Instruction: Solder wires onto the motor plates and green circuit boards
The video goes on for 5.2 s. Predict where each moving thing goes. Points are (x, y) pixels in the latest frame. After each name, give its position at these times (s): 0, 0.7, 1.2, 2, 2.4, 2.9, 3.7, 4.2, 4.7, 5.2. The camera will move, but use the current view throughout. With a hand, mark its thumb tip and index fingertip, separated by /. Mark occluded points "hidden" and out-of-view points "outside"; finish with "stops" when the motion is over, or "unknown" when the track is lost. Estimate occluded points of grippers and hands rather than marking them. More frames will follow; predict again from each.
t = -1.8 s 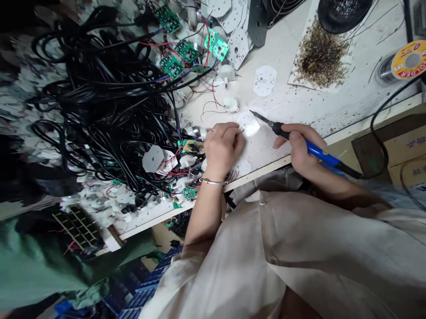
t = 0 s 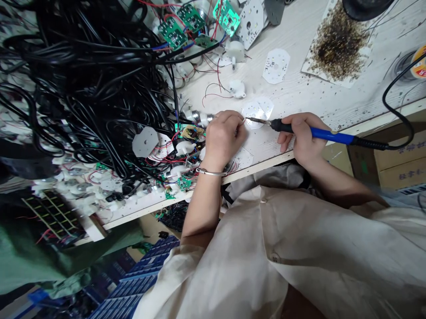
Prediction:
blue soldering iron: (311, 133) (315, 135) (278, 135) (283, 133) (274, 138) (272, 138) (274, 135) (346, 130) (395, 102) (394, 104)
small white motor with wires: hidden hidden hidden hidden hidden hidden outside (189, 63) (244, 121) (225, 119)
right hand: (294, 116)/(281, 123) (304, 121)/(293, 120) (267, 137)/(263, 115) (270, 136)/(269, 112) (264, 133)/(262, 118) (261, 133)/(259, 118) (263, 131)/(259, 115) (334, 115)/(333, 101) (399, 70)/(383, 66) (401, 80)/(380, 74)

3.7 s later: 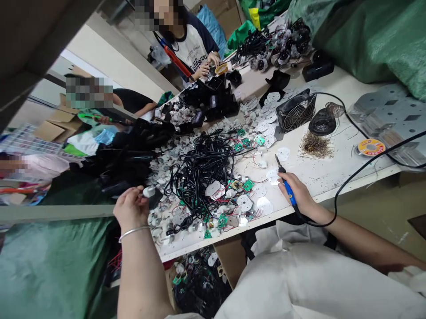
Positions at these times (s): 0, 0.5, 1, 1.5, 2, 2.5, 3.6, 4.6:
blue soldering iron: (288, 188) (333, 182) (365, 165) (359, 166) (314, 186) (307, 188) (312, 186) (312, 182)
small white motor with wires: (149, 191) (245, 156) (266, 177) (256, 177) (260, 172) stops
left hand: (145, 189)/(137, 193) (241, 153)/(236, 153) (262, 170)/(260, 170) (254, 174)/(253, 172) (267, 182)/(269, 183) stops
right hand: (280, 185)/(277, 176) (319, 173)/(317, 166) (349, 150)/(345, 148) (349, 154)/(343, 152) (302, 180)/(298, 179) (293, 183)/(289, 184) (301, 180)/(298, 180) (297, 175)/(294, 179)

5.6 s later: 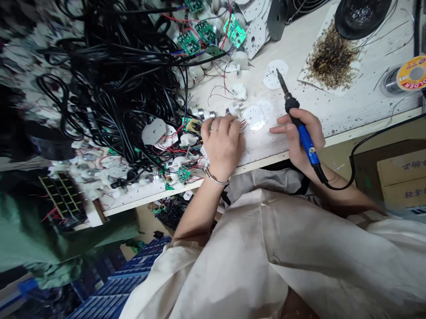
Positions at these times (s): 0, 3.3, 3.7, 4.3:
blue soldering iron: (302, 131) (270, 120) (274, 122) (273, 118)
green circuit board with wires: (235, 32) (235, 32) (235, 32) (241, 108)
right hand: (289, 127)/(291, 112) (263, 126)/(254, 109) (268, 127)/(257, 112) (271, 123)/(259, 108)

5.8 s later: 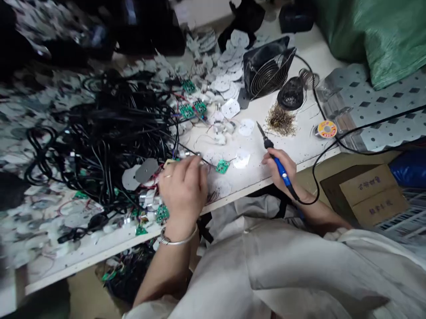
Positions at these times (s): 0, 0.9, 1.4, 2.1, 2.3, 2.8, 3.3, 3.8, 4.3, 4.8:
blue soldering iron: (279, 166) (317, 147) (314, 150) (282, 172) (283, 171) (282, 170) (281, 169) (282, 171) stops
left hand: (210, 168)/(209, 155) (235, 161)/(235, 163) (235, 162)/(237, 166) (231, 159)/(234, 161) stops
right hand: (269, 162)/(268, 151) (311, 135)/(304, 131) (309, 138)/(303, 133) (272, 163)/(263, 163) (271, 162)/(263, 162) (270, 161)/(263, 162) (269, 162)/(261, 162) (270, 163)/(262, 163) (268, 166)/(261, 165) (268, 167)/(261, 166)

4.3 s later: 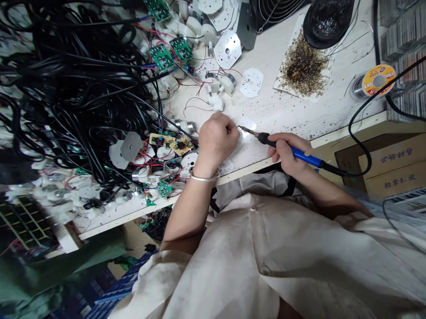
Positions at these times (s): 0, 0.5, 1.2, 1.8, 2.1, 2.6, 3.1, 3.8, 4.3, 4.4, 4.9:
blue soldering iron: (294, 151) (293, 150) (259, 149) (259, 150) (260, 150) (287, 163) (288, 163) (288, 163) (266, 152) stops
shiny white motor plate: (246, 130) (246, 130) (243, 139) (242, 137) (242, 137) (244, 137) stops
left hand: (230, 129)/(232, 133) (230, 130)/(233, 134) (232, 139)/(234, 140) (232, 133)/(235, 136) (233, 134)/(233, 136) (234, 134)/(234, 134) (234, 134)/(235, 133) (232, 135)/(235, 134) (233, 136)/(234, 134) (233, 136)/(234, 135) (235, 140)/(234, 140)
right hand: (277, 140)/(267, 139) (277, 141)/(268, 139) (251, 147)/(244, 137) (250, 147)/(243, 138) (250, 148)/(243, 132) (274, 155)/(265, 147) (274, 154)/(265, 147) (275, 155)/(268, 146) (254, 151)/(250, 138) (254, 151)/(249, 139) (253, 148)/(252, 137)

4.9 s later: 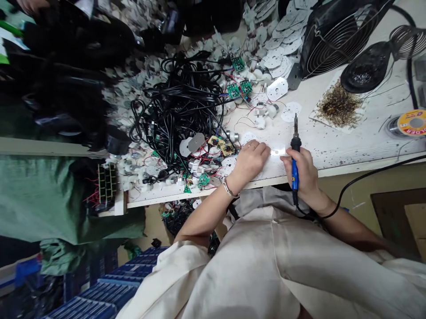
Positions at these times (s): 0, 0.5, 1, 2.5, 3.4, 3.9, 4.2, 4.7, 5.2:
blue soldering iron: (295, 164) (293, 166) (291, 166) (294, 166) (317, 176) (320, 175) (322, 174) (323, 176) (305, 166)
left hand: (267, 152)/(266, 153) (259, 100)/(261, 105) (266, 97)/(264, 82) (266, 151)/(266, 151) (266, 153)/(268, 154) (267, 153)/(269, 154) (266, 153)/(269, 154) (266, 147)/(264, 144) (256, 129)/(260, 124)
right hand: (283, 161)/(284, 151) (284, 161)/(282, 151) (283, 163)/(282, 152) (284, 162)/(283, 150) (308, 164)/(297, 163) (311, 163)/(299, 163) (313, 163)/(302, 162) (316, 166)/(307, 159) (292, 164)/(293, 153)

